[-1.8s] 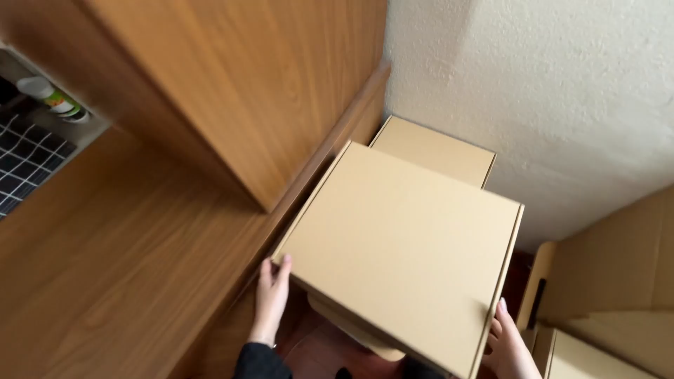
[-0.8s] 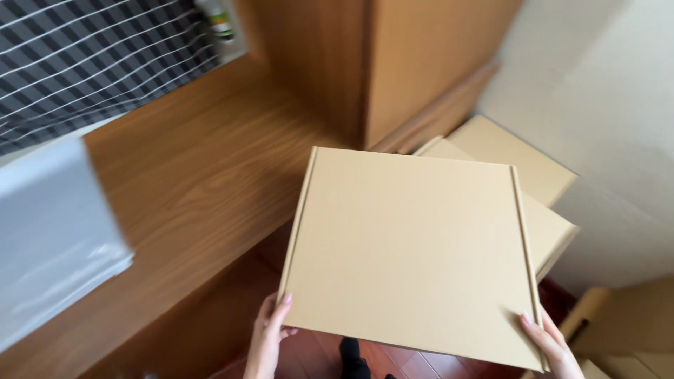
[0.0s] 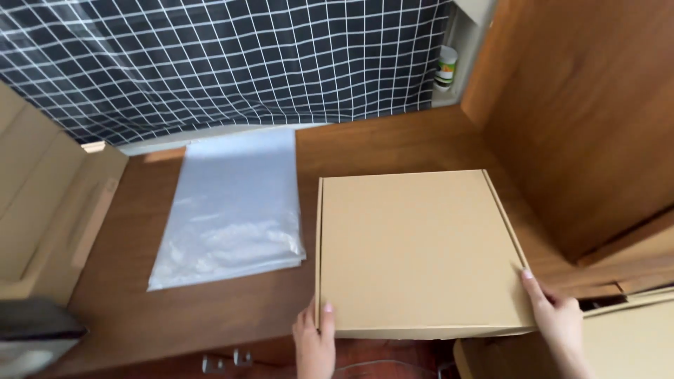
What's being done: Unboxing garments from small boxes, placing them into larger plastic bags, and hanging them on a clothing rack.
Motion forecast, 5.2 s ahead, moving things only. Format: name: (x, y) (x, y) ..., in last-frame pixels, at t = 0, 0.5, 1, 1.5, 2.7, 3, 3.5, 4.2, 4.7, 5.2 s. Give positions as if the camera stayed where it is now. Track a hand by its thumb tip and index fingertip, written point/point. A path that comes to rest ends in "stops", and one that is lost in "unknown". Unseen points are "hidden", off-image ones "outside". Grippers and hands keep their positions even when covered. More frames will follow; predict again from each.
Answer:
flat cardboard box with hinged lid: (416, 251) (412, 214) (398, 189) (402, 186) (406, 192) (406, 177) (410, 182) (415, 187) (422, 179) (422, 179)
black T-shirt: hidden hidden hidden hidden hidden (430, 129) (430, 129) (423, 163) (407, 146) (289, 164)
clear plastic zip bag: hidden hidden hidden hidden hidden (428, 124) (428, 124) (418, 160) (393, 140) (261, 162)
left hand: (325, 310)/(315, 294) (334, 257)/(324, 252) (335, 226)/(329, 228) (351, 232)/(333, 231) (349, 229)/(350, 241) (330, 115)/(328, 119) (334, 103)/(327, 99) (379, 178)/(353, 190) (387, 152)/(378, 161) (234, 182)/(243, 178)
right hand: (526, 273)/(529, 284) (507, 215)/(509, 227) (486, 176)/(487, 190) (486, 171)/(486, 179) (506, 185)/(488, 193) (494, 200)/(487, 178) (514, 215)/(505, 190) (515, 215)/(508, 191) (509, 180)/(513, 166) (367, 180)/(372, 149)

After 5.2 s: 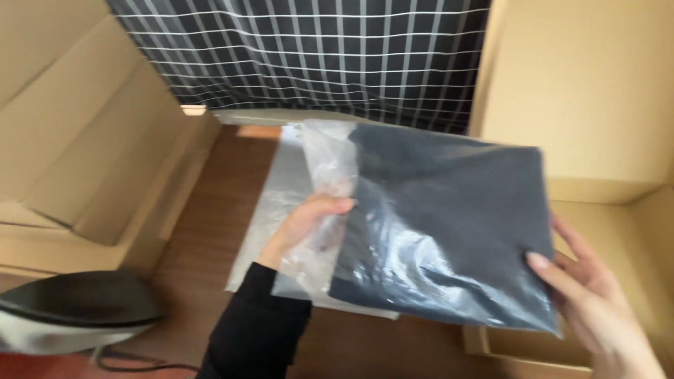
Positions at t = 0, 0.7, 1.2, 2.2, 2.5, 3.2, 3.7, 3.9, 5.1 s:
black T-shirt: (448, 226) (328, 251) (335, 250) (346, 154) stops
clear plastic zip bag: (421, 224) (316, 249) (321, 248) (331, 184) (333, 196) (330, 199) (327, 195) stops
left hand: (347, 206)/(356, 202) (254, 257)/(240, 245) (240, 282)/(229, 273) (298, 153)/(290, 151) (338, 233)/(337, 216) (304, 270)/(313, 254) (234, 247)/(243, 241) (240, 238)/(251, 239) (218, 239)/(234, 230)
right hand: (537, 263)/(546, 215) (404, 275)/(404, 260) (394, 322)/(403, 340) (402, 146)/(410, 129) (408, 177)/(421, 171) (408, 276)/(421, 243) (308, 246)/(303, 231) (245, 247)/(248, 237) (381, 287)/(387, 276)

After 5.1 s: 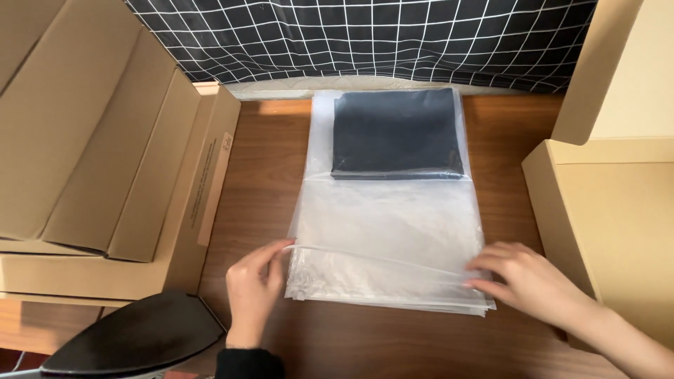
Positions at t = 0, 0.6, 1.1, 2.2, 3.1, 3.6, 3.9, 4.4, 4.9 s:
black T-shirt: (396, 134) (396, 134) (396, 134) (403, 173) (367, 355) (415, 211) (397, 210) (391, 208) (391, 208)
clear plastic zip bag: (390, 187) (397, 194) (410, 190) (409, 183) (402, 185) (392, 123) (392, 123) (382, 200) (385, 206)
left hand: (276, 254)/(293, 243) (296, 278)/(295, 249) (414, 291)/(410, 284) (408, 231)/(388, 197) outside (347, 212)/(362, 208) (353, 216)/(334, 201) (475, 317)/(479, 287) (475, 314)/(476, 291)
right hand: (465, 289)/(467, 273) (428, 271)/(429, 272) (433, 260)/(429, 262) (409, 126)/(402, 116) (388, 171)/(389, 183) (468, 191)/(459, 161) (458, 208)/(463, 188) (509, 306)/(494, 291) (499, 315)/(486, 302)

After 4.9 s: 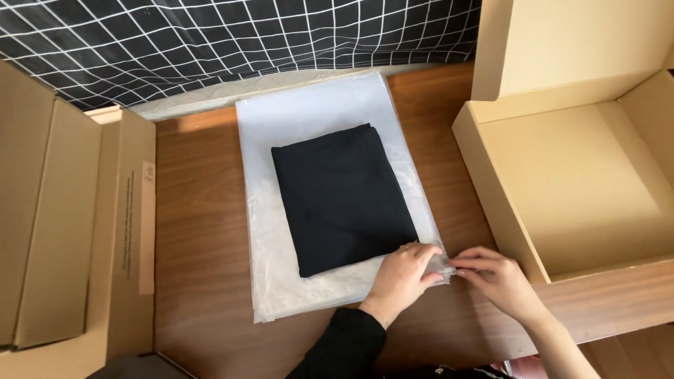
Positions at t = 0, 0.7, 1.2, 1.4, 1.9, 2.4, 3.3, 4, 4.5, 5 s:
black T-shirt: (342, 200) (342, 200) (342, 200) (342, 200) (351, 197) (441, 314) outside hidden hidden hidden
left hand: (441, 278)/(438, 256) (413, 261)/(406, 264) (267, 293)/(262, 284) (262, 297)/(262, 297) (324, 210)/(319, 209) (407, 312)/(397, 288) outside unknown
right hand: (462, 272)/(449, 263) (461, 253)/(454, 255) (461, 251)/(453, 254) (456, 255)/(452, 257) (447, 270)/(438, 254) (494, 240)/(483, 240) unknown

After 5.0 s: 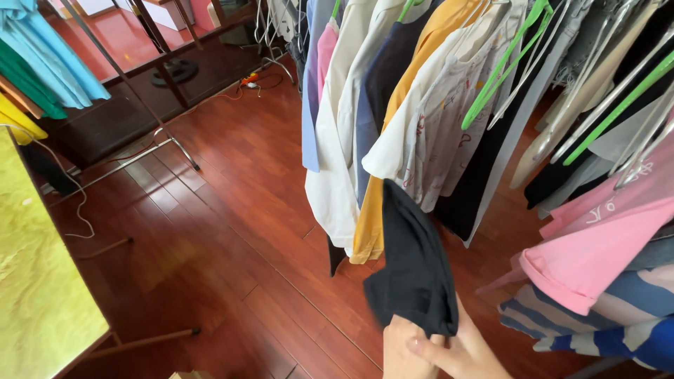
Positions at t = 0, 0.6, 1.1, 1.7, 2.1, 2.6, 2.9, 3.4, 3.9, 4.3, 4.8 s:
black T-shirt: (414, 268) (428, 301) (474, 310) (419, 314) (401, 317) (444, 295) (450, 335) (449, 321) (456, 262) (425, 269) (438, 281)
left hand: (435, 316)/(423, 310) (323, 267)/(323, 294) (376, 297)/(370, 298) (441, 275)/(403, 286) (418, 230)/(395, 258) (440, 253)/(428, 244) (468, 296)/(456, 282) (442, 263)/(443, 279) (404, 211)/(420, 199) (425, 206)/(439, 190) (420, 207)/(433, 200)
right hand: (414, 333)/(422, 268) (513, 257)/(505, 259) (512, 225)/(496, 238) (478, 271)/(511, 209) (440, 282)/(456, 250) (475, 275)/(463, 288) (481, 273)/(472, 294) (473, 290)/(470, 275) (534, 249)/(552, 204) (631, 183)/outside outside

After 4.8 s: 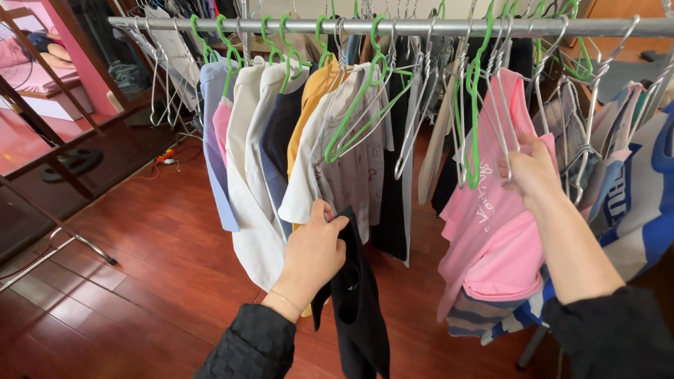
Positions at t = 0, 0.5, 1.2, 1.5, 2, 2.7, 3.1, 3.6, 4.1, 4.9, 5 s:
black T-shirt: (356, 300) (371, 299) (362, 287) (370, 282) (408, 294) (418, 289) (411, 312) (472, 329) (539, 319) (547, 233) (543, 243)
silver wire hanger: (502, 116) (541, 148) (487, 319) (471, 317) (469, 307) (508, 282) (453, 265) (536, 296) (553, 244) (527, 114) (527, 128)
left hand: (331, 239)/(340, 230) (356, 238)/(366, 226) (352, 229)/(362, 219) (352, 228)/(366, 221) (447, 292)/(461, 272) (432, 249)/(416, 242) (400, 256)/(387, 247) (407, 237)/(396, 227) (428, 216)/(426, 211) (449, 212)/(455, 213) (459, 210)/(463, 212)
right hand: (505, 164)/(523, 135) (535, 220)/(535, 209) outside outside outside/(487, 365) (506, 361)/(505, 366) (564, 342)/(564, 336) (604, 358)/(587, 358) (582, 342)/(578, 320) (572, 190)/(536, 167) (569, 204)/(538, 180)

